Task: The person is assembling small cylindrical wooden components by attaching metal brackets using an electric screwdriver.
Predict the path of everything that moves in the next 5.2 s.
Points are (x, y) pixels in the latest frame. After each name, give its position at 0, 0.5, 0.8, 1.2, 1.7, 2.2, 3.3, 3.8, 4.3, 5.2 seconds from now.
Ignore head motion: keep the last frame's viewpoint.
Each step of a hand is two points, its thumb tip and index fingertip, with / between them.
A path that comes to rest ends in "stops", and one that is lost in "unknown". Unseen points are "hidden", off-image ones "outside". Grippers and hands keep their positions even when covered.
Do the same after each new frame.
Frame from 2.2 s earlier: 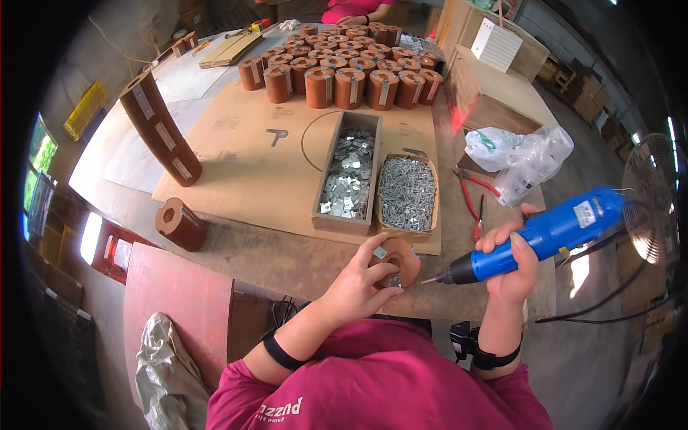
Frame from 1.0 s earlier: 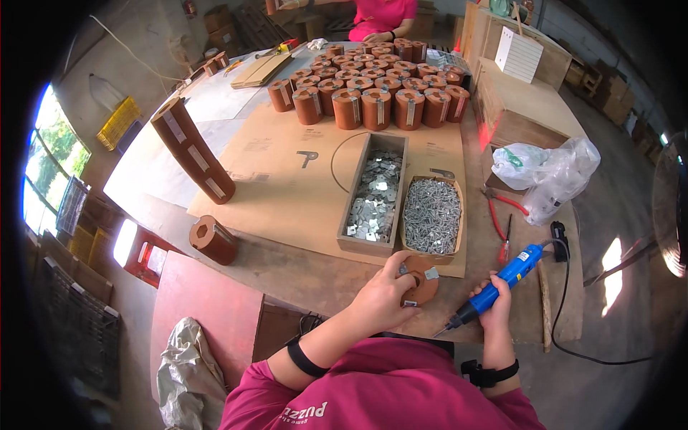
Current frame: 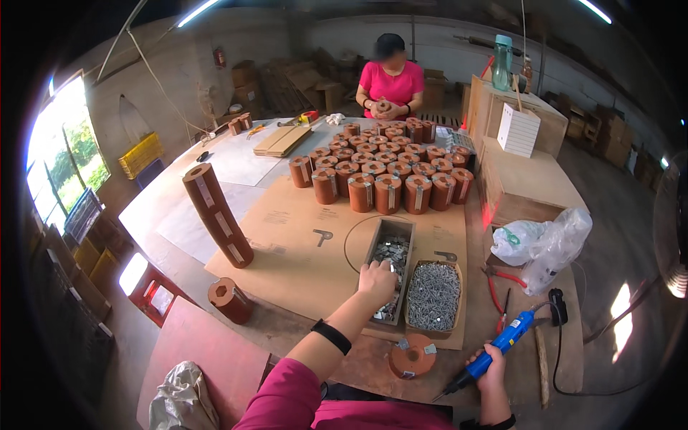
small metal bracket: hidden (396, 290) (399, 326) (404, 349) (410, 372) (406, 370) (411, 373) (410, 369) stops
left hand: (392, 286)/(391, 284) (394, 299)/(396, 292) (393, 321)/(398, 315) (403, 365)/(409, 358) (403, 377)/(406, 372) (406, 381)/(410, 360) (408, 380)/(409, 366) (403, 375)/(406, 363) (403, 377)/(406, 365) (420, 307)/(427, 301)

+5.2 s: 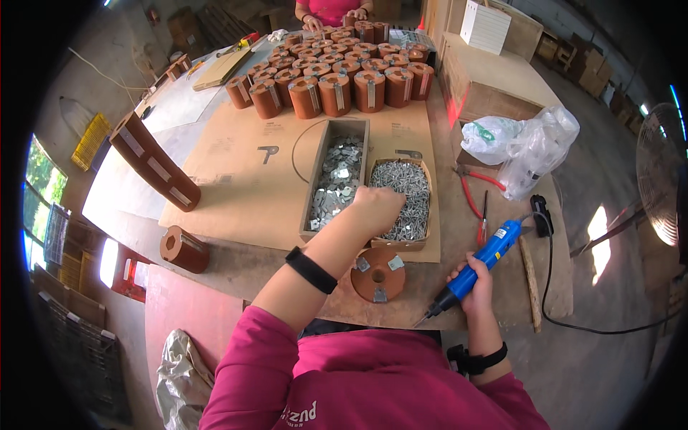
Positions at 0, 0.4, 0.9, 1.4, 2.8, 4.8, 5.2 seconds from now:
blue electric screwdriver: (476, 268) (476, 265) (494, 258) (556, 321) (529, 306) (466, 214) (461, 207)
small silver screw: hidden hidden hidden (376, 294) (392, 302) hidden hidden
left hand: (387, 215)/(394, 207) (389, 217)/(392, 210) (391, 208)/(392, 207) (374, 297)/(378, 290) (384, 311)/(392, 300) (394, 302)/(385, 278) (394, 301)/(384, 279)
right hand: (472, 257)/(470, 254) (471, 255)/(470, 252) (488, 250)/(488, 241) (600, 325)/(606, 239) (509, 309)/(540, 214) (380, 256)/(415, 206) (381, 252)/(412, 202)

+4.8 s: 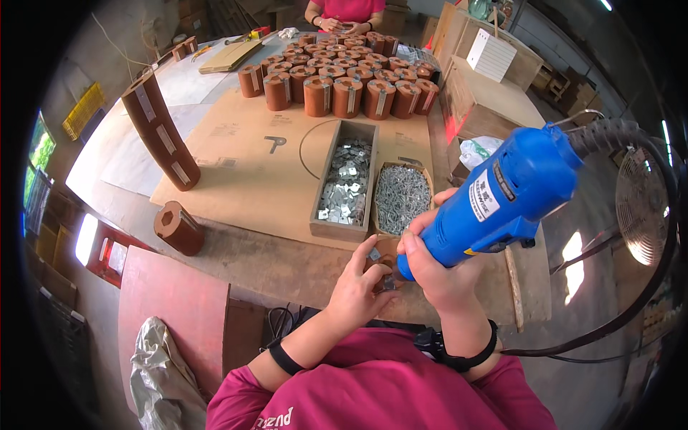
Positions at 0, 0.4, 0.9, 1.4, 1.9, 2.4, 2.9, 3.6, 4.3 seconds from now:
blue electric screwdriver: (489, 202) (486, 196) (522, 224) (466, 237) (450, 228) stops
brown wooden cylinder with brackets: (386, 260) (386, 260) (391, 263) (386, 267) (384, 266) (385, 267) (387, 269) (399, 287) (399, 286)
red-handled manual screwdriver: (475, 231) (475, 231) (475, 231) (475, 231) (480, 234) (507, 256) (423, 274) (459, 281) (446, 276)
small metal bracket: (387, 283) (388, 283) (387, 283) (376, 283) (373, 285) (381, 285) (386, 286) (398, 308) (397, 309)
left hand: (395, 295)/(390, 271) (394, 295)/(389, 271) (395, 296)/(390, 271) (389, 294)/(388, 263) (386, 294)/(375, 237) (390, 294)/(369, 243) (393, 296)/(371, 245) (402, 316)/(399, 294) (402, 317)/(397, 294)
right hand: (409, 238)/(443, 196) (410, 235)/(440, 193) (486, 230)/(498, 187) (451, 244)/(461, 230) (465, 245)/(472, 229) (491, 264)/(498, 255) (409, 281)/(414, 261) (510, 269)/(480, 279) (480, 263)/(464, 272)

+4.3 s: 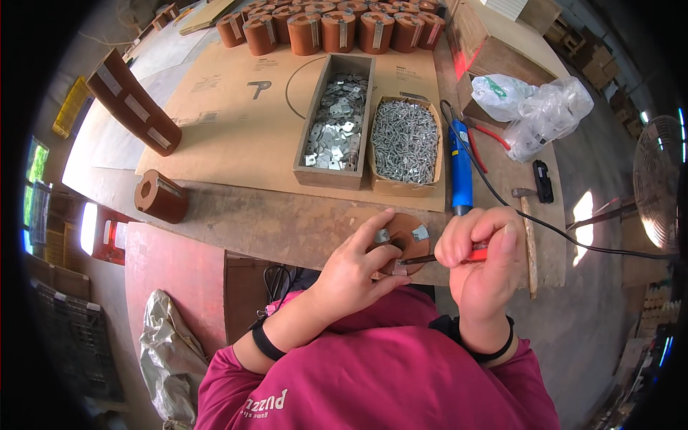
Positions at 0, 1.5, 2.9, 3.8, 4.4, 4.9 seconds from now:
brown wooden cylinder with brackets: (400, 243) (398, 242) (391, 241) (383, 240) (384, 245) (261, 71)
red-handled manual screwdriver: (457, 256) (445, 269) (436, 256) (423, 259) (521, 244) (488, 225)
small metal bracket: (399, 268) hidden (395, 264) (390, 264) (387, 264) (251, 76)
left hand: (403, 280)/(398, 253) (391, 272)/(397, 250) (395, 272)/(388, 252) (387, 275)/(387, 259) (379, 272)/(355, 223) (278, 97)/(249, 84)
right hand: (501, 228)/(479, 237) (484, 268)/(469, 278) (442, 239)/(440, 234) (408, 255)/(413, 257) (504, 249)/(511, 241) (472, 235)/(482, 217)

